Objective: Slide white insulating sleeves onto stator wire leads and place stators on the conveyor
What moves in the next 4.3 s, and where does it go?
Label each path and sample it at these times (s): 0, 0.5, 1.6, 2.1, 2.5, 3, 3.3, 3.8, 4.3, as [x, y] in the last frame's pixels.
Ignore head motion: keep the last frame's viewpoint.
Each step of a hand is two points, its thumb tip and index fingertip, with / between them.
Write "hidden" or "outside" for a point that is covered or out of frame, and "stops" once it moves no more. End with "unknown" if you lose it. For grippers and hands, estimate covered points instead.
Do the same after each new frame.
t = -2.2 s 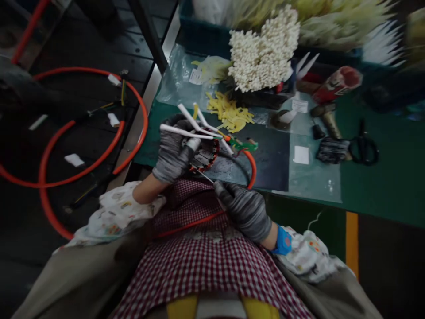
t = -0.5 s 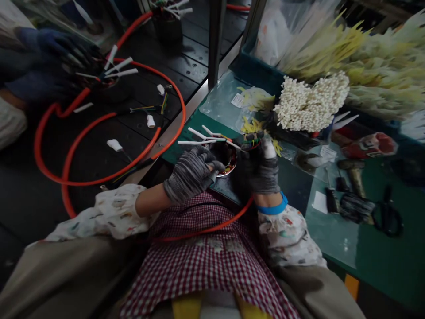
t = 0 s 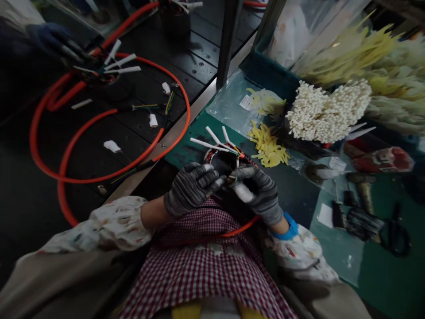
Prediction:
stator with white sleeves and orange cable: [222, 167] [222, 166] [231, 186] [231, 185] [231, 188] [234, 188] [235, 190] [239, 189] [239, 188]
left hand: [209, 183]/[223, 184] [194, 166]/[193, 157] [221, 207]/[233, 176] [220, 203]/[231, 176] [226, 203]/[240, 175] [228, 204]/[243, 178] [237, 209]/[247, 177] [240, 198]/[251, 169] [238, 196]/[252, 170]
right hand: [234, 179]/[233, 178] [217, 178]/[217, 171] [224, 202]/[213, 201] [227, 210]/[214, 199] [243, 204]/[252, 196] [234, 204]/[234, 194] [234, 204]/[237, 190] [245, 199]/[261, 176] [245, 194]/[262, 172]

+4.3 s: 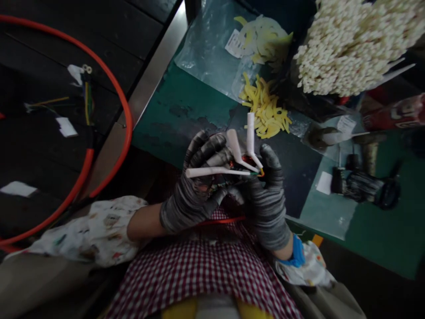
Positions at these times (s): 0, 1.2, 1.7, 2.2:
small white glue bottle: [333, 137] [271, 207] [244, 212] [246, 211]
left hand: [228, 182]/[243, 153] [222, 185]/[209, 150] [222, 199]/[216, 180] [220, 193]/[217, 178]
right hand: [237, 175]/[256, 147] [262, 206]/[265, 198] [231, 211]/[226, 202] [235, 208]/[228, 200]

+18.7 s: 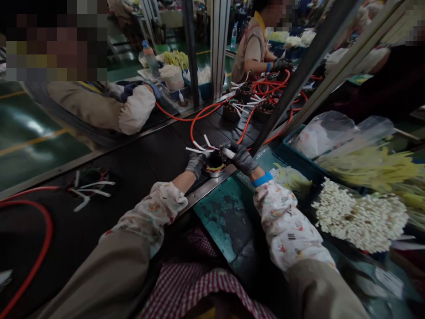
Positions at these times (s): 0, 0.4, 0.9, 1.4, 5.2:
stator with white sleeves and orange cable: [214, 160] [218, 164] [219, 166] [213, 162] [216, 189]
left hand: [212, 143]/[212, 144] [214, 155]/[213, 145] [220, 156]/[218, 148] [215, 152]/[211, 151] [217, 209]/[214, 172]
right hand: [216, 150]/[222, 152] [236, 149]/[232, 149] [230, 166]/[232, 163] [233, 122]/[234, 127] [217, 202]/[214, 202]

